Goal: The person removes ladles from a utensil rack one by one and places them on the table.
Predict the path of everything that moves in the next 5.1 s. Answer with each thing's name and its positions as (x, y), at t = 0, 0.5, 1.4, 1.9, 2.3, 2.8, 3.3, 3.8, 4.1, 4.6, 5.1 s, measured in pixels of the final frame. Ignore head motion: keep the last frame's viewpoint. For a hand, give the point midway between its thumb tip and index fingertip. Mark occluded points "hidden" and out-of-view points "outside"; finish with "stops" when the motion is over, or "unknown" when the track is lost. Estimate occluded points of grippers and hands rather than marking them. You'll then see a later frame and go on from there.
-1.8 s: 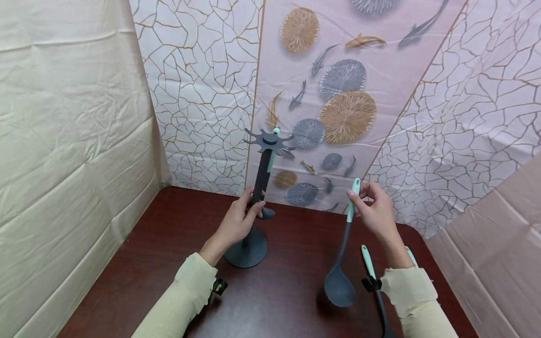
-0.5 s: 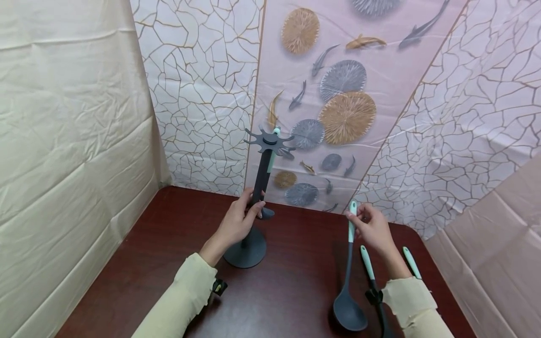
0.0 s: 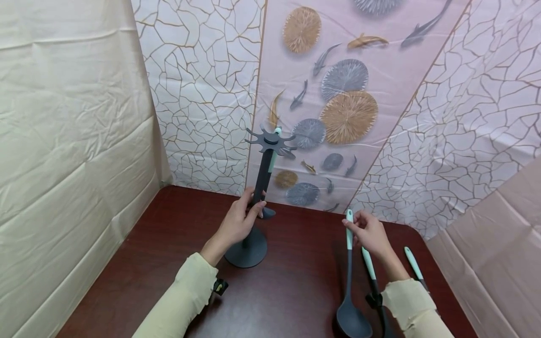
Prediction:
dark grey ladle with mint handle: (349, 271) (350, 277) (349, 283) (350, 287) (350, 289) stops
right hand: (352, 222) (350, 229) (347, 240) (346, 244) (346, 247) stops

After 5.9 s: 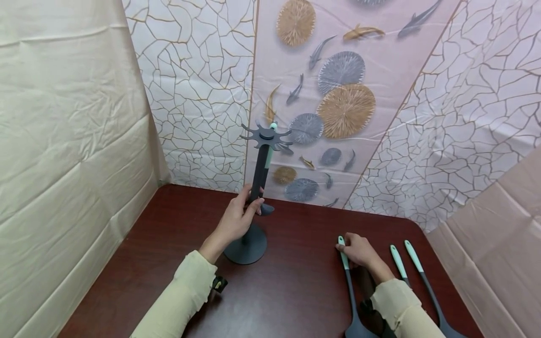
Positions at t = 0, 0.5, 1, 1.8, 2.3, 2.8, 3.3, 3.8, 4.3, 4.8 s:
right hand: (345, 247) (345, 246) (345, 247) (347, 245) (346, 238) (342, 230) (340, 224) (336, 220) (333, 216) (326, 211)

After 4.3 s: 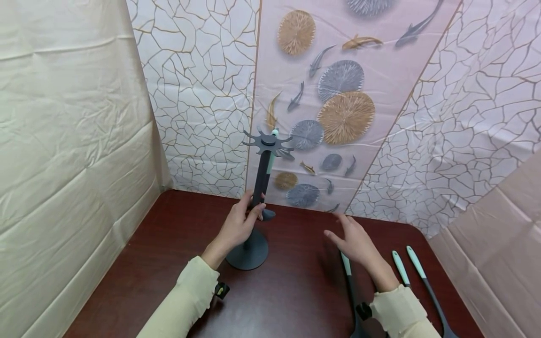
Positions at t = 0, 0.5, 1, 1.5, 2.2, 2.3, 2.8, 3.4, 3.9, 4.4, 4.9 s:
right hand: (334, 221) (327, 216) (323, 205) (316, 198) (313, 189) (311, 187) (308, 180) (302, 172) (298, 163) (289, 160) (283, 154)

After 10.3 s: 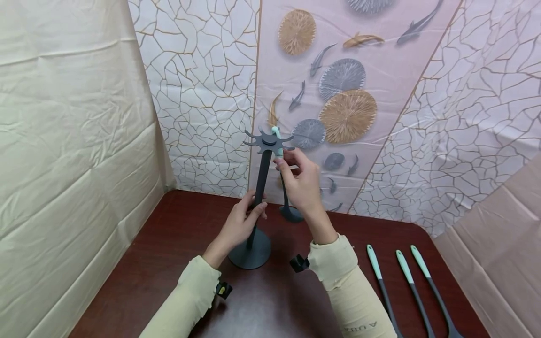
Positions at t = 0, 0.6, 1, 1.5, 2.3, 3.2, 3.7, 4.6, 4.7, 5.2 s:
dark grey ladle with mint handle: (283, 177) (283, 176) (283, 177) (279, 179) (286, 179) (289, 177) (290, 175) (303, 179) (303, 179) (308, 180)
left hand: (272, 201) (269, 185) stops
right hand: (282, 156) (282, 157) (282, 157) (281, 157) (284, 156) (291, 149) (294, 148) (310, 148) (311, 149) (317, 149)

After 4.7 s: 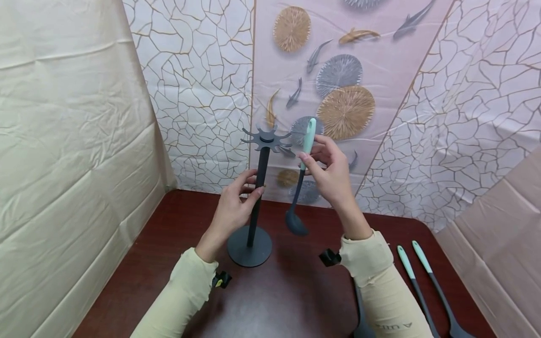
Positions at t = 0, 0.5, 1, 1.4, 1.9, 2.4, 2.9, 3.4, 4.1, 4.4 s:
dark grey ladle with mint handle: (301, 177) (305, 177) (310, 180) (313, 181) (318, 183) (321, 186) (325, 189) (328, 193) (329, 203) (328, 207)
right hand: (308, 146) (314, 146) (319, 150) (323, 152) (331, 155) (336, 159) (338, 161) (342, 164) (340, 171) (340, 173)

